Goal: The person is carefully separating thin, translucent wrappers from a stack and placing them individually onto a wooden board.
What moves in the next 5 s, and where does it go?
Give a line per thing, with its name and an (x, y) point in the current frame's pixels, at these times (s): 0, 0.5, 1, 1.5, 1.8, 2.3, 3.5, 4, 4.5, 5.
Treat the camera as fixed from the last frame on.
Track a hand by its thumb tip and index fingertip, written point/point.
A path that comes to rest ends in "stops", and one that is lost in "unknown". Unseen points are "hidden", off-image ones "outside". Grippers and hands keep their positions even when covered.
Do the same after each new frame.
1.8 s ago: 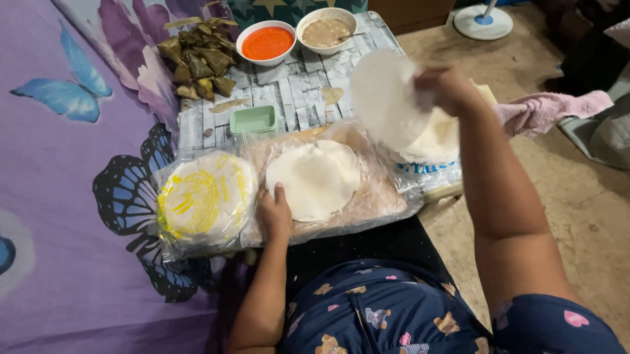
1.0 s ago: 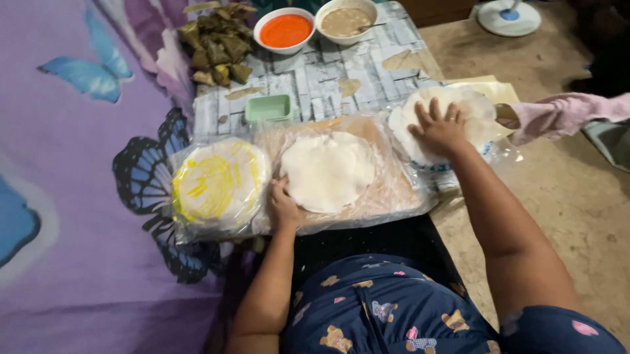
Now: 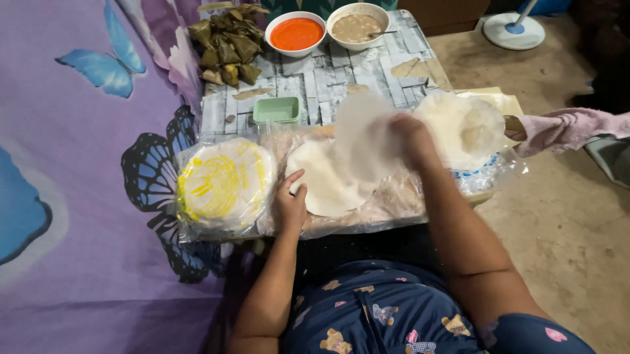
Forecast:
thin round white wrapper: (368, 136) (456, 129) (450, 129) (459, 127) (459, 127) (459, 127) (459, 127) (459, 127) hidden hidden
thin round white wrapper: (325, 179) (325, 179) (325, 179) (338, 172) (338, 171) (333, 172) (342, 173) (371, 121) (451, 123) (455, 129)
left hand: (305, 184)/(302, 170) (305, 185)/(306, 171) (291, 183)/(290, 164) (292, 180)/(295, 167) (307, 182)/(308, 170) (321, 186)/(301, 167) (310, 182)/(307, 175) (311, 184)/(298, 166) stops
right hand: (397, 117)/(392, 121) (501, 110)/(508, 98) (419, 126)/(434, 105) (324, 184)/(322, 171) (309, 190)/(317, 170) (321, 187)/(318, 182) (324, 167)/(323, 158) (394, 112)/(391, 111) (490, 119)/(505, 104) (426, 135)/(437, 115)

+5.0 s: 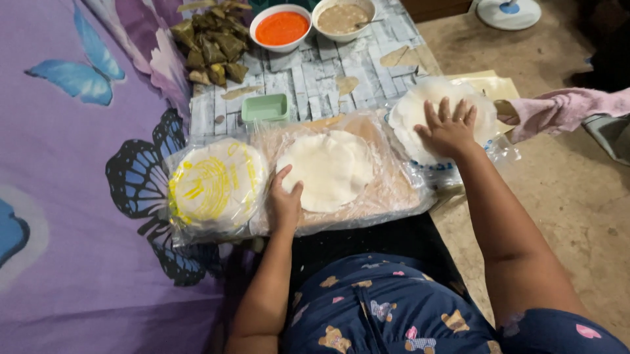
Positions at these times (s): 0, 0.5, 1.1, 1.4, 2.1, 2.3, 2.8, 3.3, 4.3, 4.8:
thin round white wrapper: (326, 170) (326, 170) (331, 163) (327, 164) (329, 164) (329, 164) (328, 165) (317, 163) (309, 162) (319, 160)
left hand: (301, 183)/(289, 167) (285, 184)/(262, 167) (295, 179)/(294, 164) (288, 171)/(291, 171) (304, 181)/(305, 176) (305, 181)/(305, 177) (304, 180)/(304, 177) (288, 179)/(289, 177) (280, 173)/(275, 174) (282, 174)/(276, 174)
right hand: (415, 125)/(426, 104) (393, 131)/(399, 114) (300, 195)/(306, 163) (302, 202)/(299, 167) (305, 174)/(305, 172) (308, 174)/(307, 174) (312, 169)/(312, 173) (329, 164)/(325, 162) (325, 150)/(326, 151) (353, 139)/(355, 143)

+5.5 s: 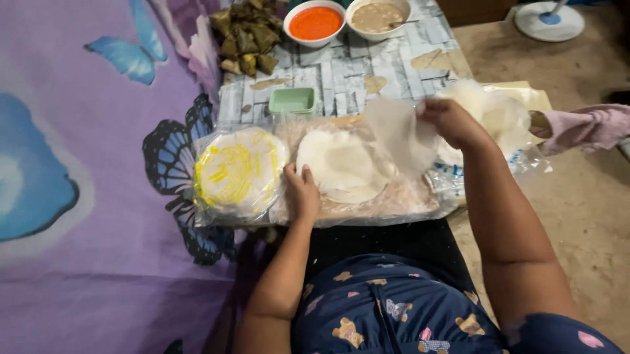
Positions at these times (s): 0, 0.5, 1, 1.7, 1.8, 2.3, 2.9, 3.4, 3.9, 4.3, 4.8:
thin round white wrapper: (402, 136) (468, 121) (474, 125) (464, 124) stops
thin round white wrapper: (342, 163) (342, 163) (342, 163) (342, 163) (342, 163) (350, 158) (351, 157) (345, 162) (338, 159) (367, 141) (476, 83)
left hand: (305, 168)/(298, 166) (306, 167)/(297, 165) (308, 167)/(306, 169) (321, 173)/(322, 163) (325, 172)/(324, 163) (338, 184)/(323, 158) (338, 180)/(323, 156) (327, 176)/(314, 162) (312, 163)/(309, 172) (312, 164)/(308, 166) (314, 166)/(310, 171)
right hand: (416, 114)/(416, 114) (508, 106)/(514, 105) (431, 122)/(454, 97) (338, 188)/(332, 164) (340, 192)/(334, 164) (341, 192)/(335, 169) (340, 179)/(338, 178) (350, 170)/(349, 165) (338, 147)/(341, 146) (396, 117)/(391, 117) (490, 54)/(493, 71)

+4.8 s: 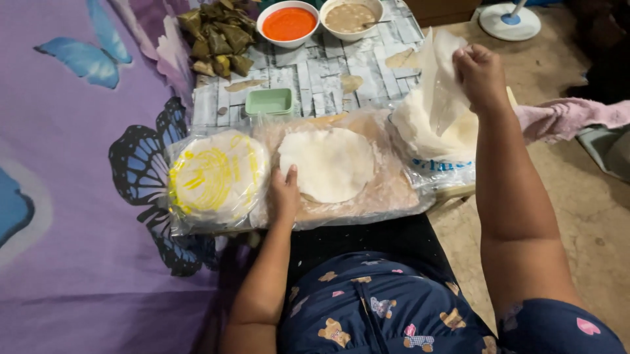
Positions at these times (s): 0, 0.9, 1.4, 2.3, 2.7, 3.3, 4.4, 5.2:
thin round white wrapper: (445, 81) (448, 119) (447, 125) (433, 127) stops
left hand: (293, 168)/(290, 173) (295, 164)/(288, 166) (292, 165)/(291, 170) (311, 177)/(304, 162) (317, 182)/(303, 162) (323, 189)/(307, 162) (324, 192)/(310, 161) (306, 175)/(307, 166)
right hand: (457, 52)/(461, 69) (431, 115)/(433, 99) (413, 123)/(428, 96) (310, 173)/(311, 171) (317, 172)/(315, 173) (317, 176)/(316, 176) (317, 176)/(318, 174) (313, 178)/(314, 177)

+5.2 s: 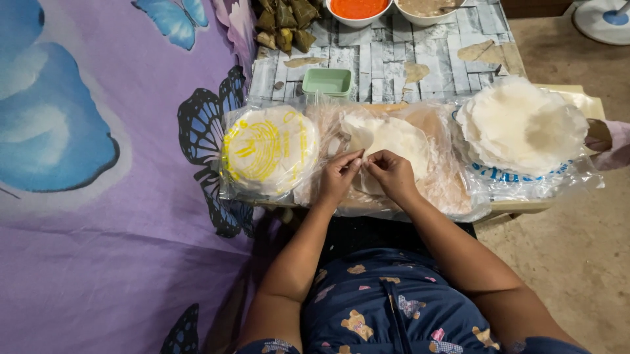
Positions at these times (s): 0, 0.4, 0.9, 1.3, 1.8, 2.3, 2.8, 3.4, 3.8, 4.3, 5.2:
thin round white wrapper: (387, 149) (386, 149) (387, 148) (387, 149) (386, 149) (380, 148) (380, 150) (382, 138) (493, 81) (521, 105) (524, 120)
left hand: (360, 159)/(363, 150) (360, 160)/(356, 156) (356, 159)/(354, 158) (365, 163)/(353, 150) (357, 163)/(351, 148) (352, 156)/(344, 144) (350, 152)/(346, 157) (339, 146)/(337, 160) (340, 150)/(342, 157) (344, 149)/(343, 160) (348, 149)/(347, 156)
right hand: (365, 164)/(367, 163) (368, 162)/(367, 164) (362, 164)/(366, 162) (362, 162)/(366, 161) (363, 161)/(366, 155) (376, 146)/(375, 146) (372, 153)/(377, 150) (417, 120)/(415, 121) (525, 74)/(518, 71) (549, 105)/(561, 110) (492, 122)/(508, 100)

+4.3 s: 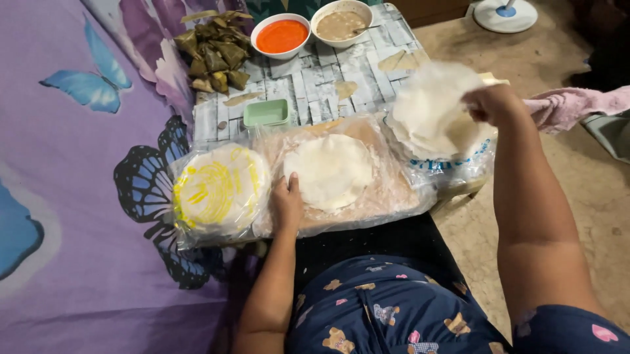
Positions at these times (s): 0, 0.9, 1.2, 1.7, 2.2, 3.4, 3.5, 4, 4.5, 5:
thin round white wrapper: (437, 104) (441, 117) stops
thin round white wrapper: (328, 171) (328, 171) (328, 171) (337, 166) (333, 167) (332, 163) (332, 163) (328, 160) stops
left hand: (293, 174)/(296, 185) (298, 174)/(300, 180) (294, 174)/(299, 176) (310, 182)/(302, 167) (312, 185)/(304, 168) (318, 180)/(316, 178) (318, 180)/(316, 178) (312, 174)/(310, 173) (319, 162)/(300, 158) (323, 161)/(316, 163)
right hand: (461, 99)/(471, 101) (418, 123)/(427, 101) (417, 116)/(421, 104) (315, 188)/(319, 177) (324, 183)/(323, 185) (324, 176)/(325, 176) (323, 179)/(325, 175) (332, 168)/(334, 171) (328, 174)/(329, 173) (323, 148)/(319, 156)

